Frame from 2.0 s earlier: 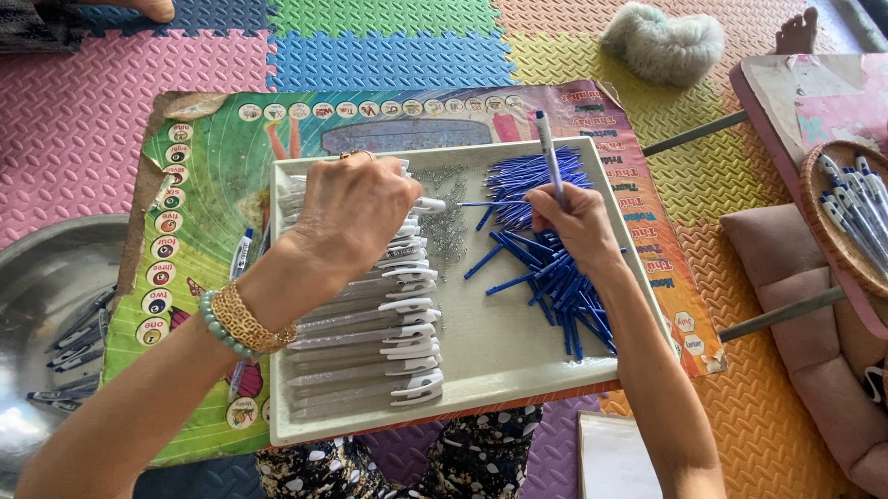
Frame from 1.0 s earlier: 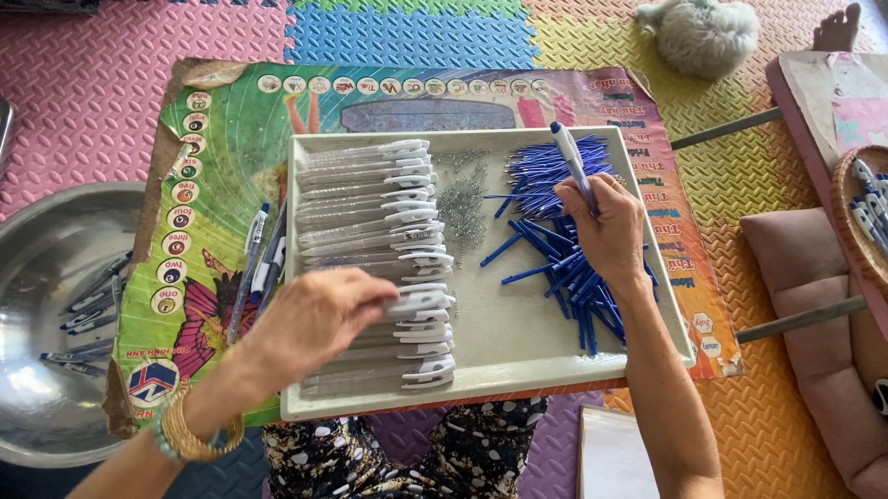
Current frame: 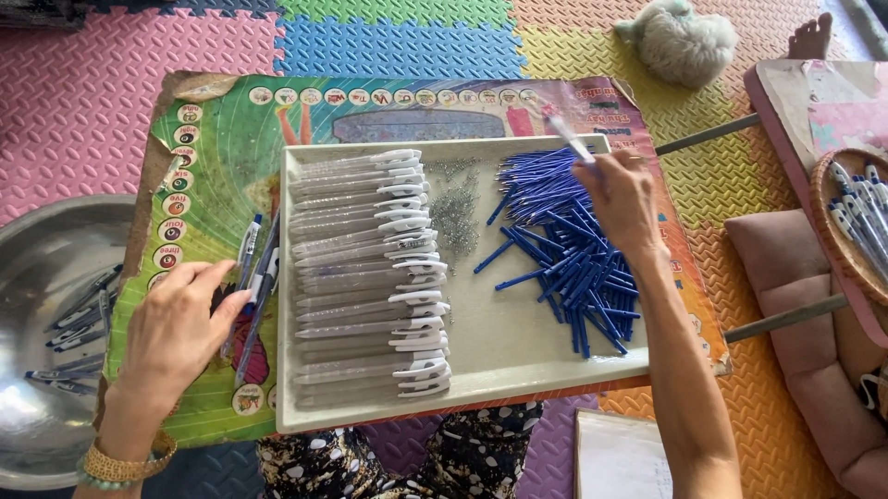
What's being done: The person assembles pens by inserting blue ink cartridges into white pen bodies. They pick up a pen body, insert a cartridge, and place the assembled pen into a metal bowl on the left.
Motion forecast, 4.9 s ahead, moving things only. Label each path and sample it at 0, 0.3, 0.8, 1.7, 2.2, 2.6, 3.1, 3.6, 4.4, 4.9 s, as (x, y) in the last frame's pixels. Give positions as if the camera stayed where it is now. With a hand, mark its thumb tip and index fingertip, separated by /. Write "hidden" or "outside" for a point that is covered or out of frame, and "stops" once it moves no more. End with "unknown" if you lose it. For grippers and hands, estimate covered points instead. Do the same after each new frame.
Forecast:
white and blue pen: (576, 146) (487, 188) (543, 241) (543, 159) (482, 181) (467, 191) (507, 203) (505, 212) (501, 227) (519, 225)
clear pen body with white clip: (243, 270) (243, 270) (239, 262) (380, 220) (486, 282) (494, 292) (482, 270) (485, 267) (471, 249) (401, 261)
left hand: (245, 301)/(227, 262) (244, 290)/(235, 259) (244, 284)/(234, 258) (310, 232)/(326, 206) (421, 285)/(438, 261) (416, 296)/(438, 287) (404, 270)/(419, 243) (398, 270)/(405, 240) (401, 264)/(410, 234) (421, 267)/(430, 233)
right hand: (579, 170)/(585, 171) (527, 195)/(493, 187) (569, 254)/(563, 250) (486, 179)/(468, 201) (448, 231)/(433, 238) (438, 245)/(430, 246) (450, 239)/(442, 228) (438, 246)/(440, 238) (433, 241)/(439, 234) (438, 240)/(447, 230)

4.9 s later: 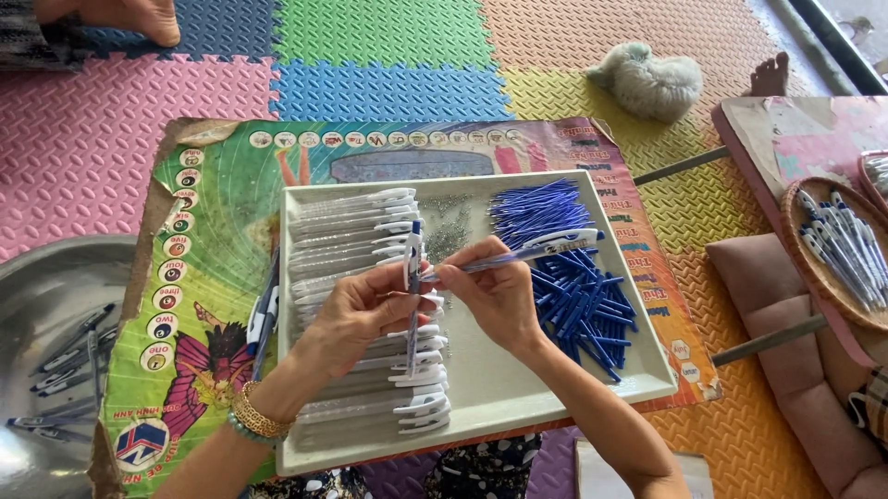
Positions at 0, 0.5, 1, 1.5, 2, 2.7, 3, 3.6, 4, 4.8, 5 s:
white and blue pen: (516, 255) (512, 264) (537, 266) (505, 183) (592, 233) (580, 162) (553, 190) (565, 184) (568, 176) (604, 166) (596, 166)
clear pen body with white clip: (413, 298) (409, 301) (410, 310) (417, 340) (413, 364) (389, 272) (386, 240) (379, 369) (380, 376) hidden hidden
blue ink cartridge: hidden hidden hidden hidden (483, 266) (504, 218) (501, 225) (498, 230) (495, 236) hidden hidden
blue pen plunger: (416, 227) (416, 232) (427, 233) (467, 254) hidden hidden hidden hidden hidden hidden hidden
left hand: (423, 299)/(430, 265) (427, 303)/(425, 272) (426, 310)/(431, 280) (435, 341)/(450, 301) (424, 360)/(449, 304) (408, 272)/(421, 264) (405, 239)/(422, 239) (383, 383)/(394, 356) (421, 316)/(424, 284) (420, 242)/(425, 234) (286, 241)/(283, 227)
right hand: (439, 272)/(447, 263) (428, 277)/(441, 269) (466, 252)/(455, 270) (484, 211)/(480, 238) (571, 258)/(572, 267) (551, 176)/(536, 187) (537, 195)/(524, 198) (539, 194)/(528, 205) (542, 193)/(521, 206) (585, 182)/(573, 199) (579, 184)/(576, 200)

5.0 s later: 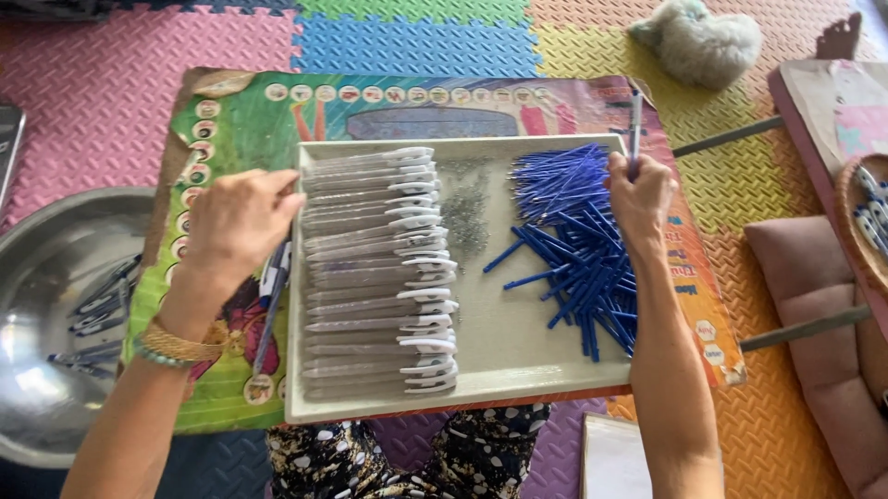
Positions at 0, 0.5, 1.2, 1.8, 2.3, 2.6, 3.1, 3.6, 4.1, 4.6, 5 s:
white and blue pen: (634, 136) (573, 149) (563, 148) (504, 163) (424, 228) (553, 171) (530, 214) (534, 230) (544, 230) (539, 245) (470, 344)
clear pen body with white clip: hidden (280, 264) (276, 248) (349, 194) (361, 190) (385, 235) (412, 272) (415, 269) stops
blue pen plunger: hidden hidden hidden hidden (295, 155) (366, 145) (426, 193) (425, 194) (426, 187) stops
left hand: (300, 199)/(297, 185) (275, 252)/(275, 234) (276, 249)/(270, 236) (344, 226)/(351, 193) (371, 196)/(369, 154) (391, 214)/(398, 180) (424, 279)/(429, 223) (431, 279)/(432, 229) (435, 269)/(441, 229) (438, 271)/(436, 230) (440, 263)/(436, 227)
right hand: (613, 155)/(607, 173) (580, 171)/(578, 158) (579, 170)/(574, 165) (475, 165)/(475, 162) (434, 233)/(426, 218) (518, 180)/(471, 197) (445, 234)/(463, 224) (439, 243)/(460, 238) (451, 234)/(469, 229) (443, 244)/(464, 244) (425, 275)/(426, 285)

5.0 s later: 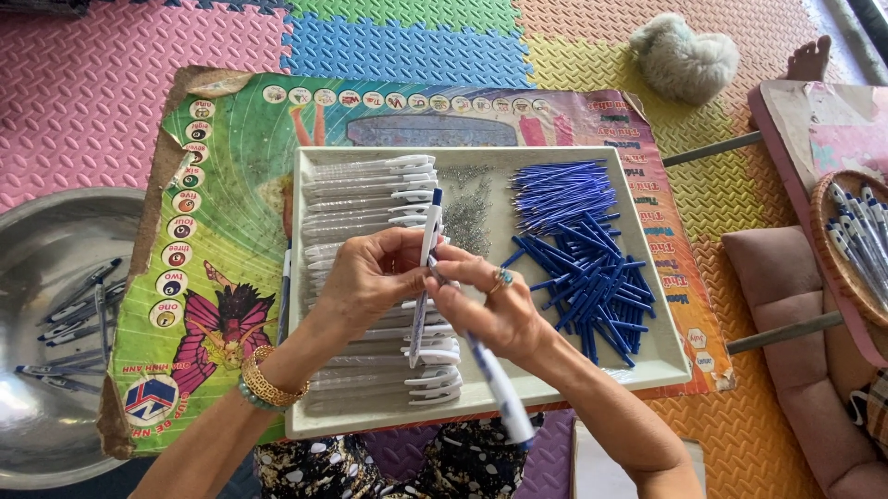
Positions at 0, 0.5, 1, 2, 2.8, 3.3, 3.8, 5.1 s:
white and blue pen: (483, 358) (528, 214) (703, 165) (542, 216) (611, 203) (626, 229) (629, 191) (576, 210)
clear pen body with white clip: (425, 277) (417, 301) (412, 330) (442, 213) (387, 189) (388, 329) (390, 339) hidden
blue ink cartridge: hidden hidden hidden (518, 248) (534, 220) hidden hidden hidden
blue pen plunger: (437, 197) (533, 208) (621, 217) hidden hidden hidden hidden hidden
left hand: (451, 275)/(445, 239) (450, 304)/(461, 262) (438, 328)/(465, 270) (501, 254)/(487, 235) (409, 194)/(421, 200) (393, 335)/(406, 317) (403, 355)/(418, 320) (352, 255)/(349, 231)
right hand: (436, 287)/(438, 298) (476, 244)/(462, 247) (657, 180)/(637, 221) (514, 219)/(489, 232) (574, 219)/(571, 231) (610, 222)/(605, 218) (617, 194)/(618, 196) (501, 198)/(500, 212)

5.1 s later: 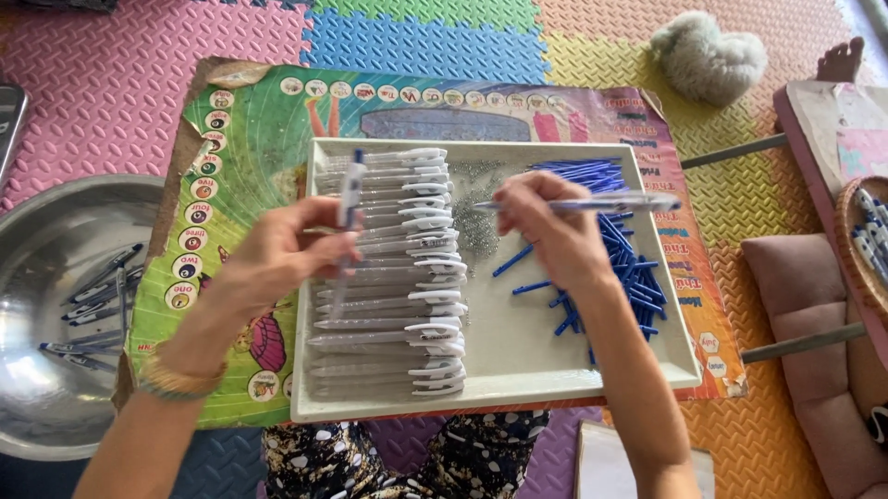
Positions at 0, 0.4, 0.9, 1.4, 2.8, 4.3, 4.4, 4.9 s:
white and blue pen: (583, 204) (534, 230) (532, 240) (466, 331) (632, 191) (574, 171) (571, 172) (570, 178)
clear pen body with white clip: (346, 233) (414, 242) (419, 242) (412, 244) (411, 294) (398, 259) (398, 297) hidden
left hand: (357, 243)/(356, 220) (420, 251)/(428, 219) (432, 253)/(435, 217) (430, 249)/(428, 216) (423, 297)/(446, 255) (395, 264)/(408, 259) (404, 301)/(417, 295) (469, 239)/(472, 229)
right hand: (506, 190)/(505, 204) (449, 228)/(457, 219) (446, 228)/(455, 225) (424, 255)/(423, 268) (603, 227)/(604, 241) (542, 197)/(535, 207) (542, 197)/(533, 206) (538, 202)/(528, 211)

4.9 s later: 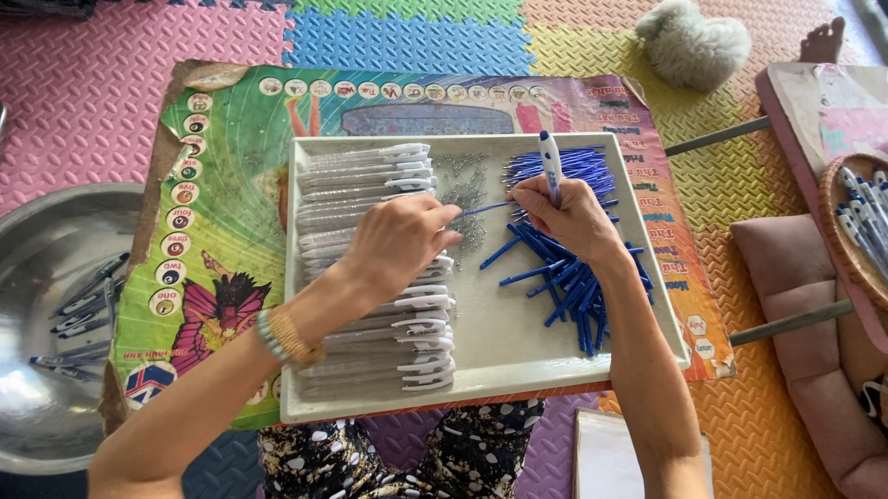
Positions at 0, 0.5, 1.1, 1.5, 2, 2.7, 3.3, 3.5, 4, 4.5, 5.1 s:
white and blue pen: (551, 169) (595, 163) (603, 164) (607, 166) (638, 166) (679, 207) (646, 207) (643, 207) (621, 199) (572, 192) (506, 348)
blue ink cartridge: (488, 208) (520, 205) hidden hidden hidden hidden hidden hidden hidden hidden hidden
bunch of white and blue pens: hidden hidden (59, 349) (59, 349) (59, 349) (69, 308) (55, 358) (69, 351) (57, 353) (29, 296) (237, 302)
left hand: (452, 234)/(454, 224) (472, 222)/(470, 221) (288, 230)/(283, 201) (282, 251)/(274, 218) (47, 260)/(21, 239) (125, 300)/(63, 318) (135, 364)/(70, 370) (136, 365)/(80, 376) (104, 364)/(49, 372) (117, 319)/(65, 289) (215, 290)/(206, 257)
right hand: (520, 195)/(511, 204) (559, 183)/(551, 191) (592, 170)/(587, 157) (595, 169)/(587, 158) (634, 173)/(637, 150) (675, 190)/(678, 175) (646, 193)/(644, 171) (645, 191)/(642, 170) (625, 189)/(617, 164) (572, 176)/(559, 153) (535, 272)/(512, 267)

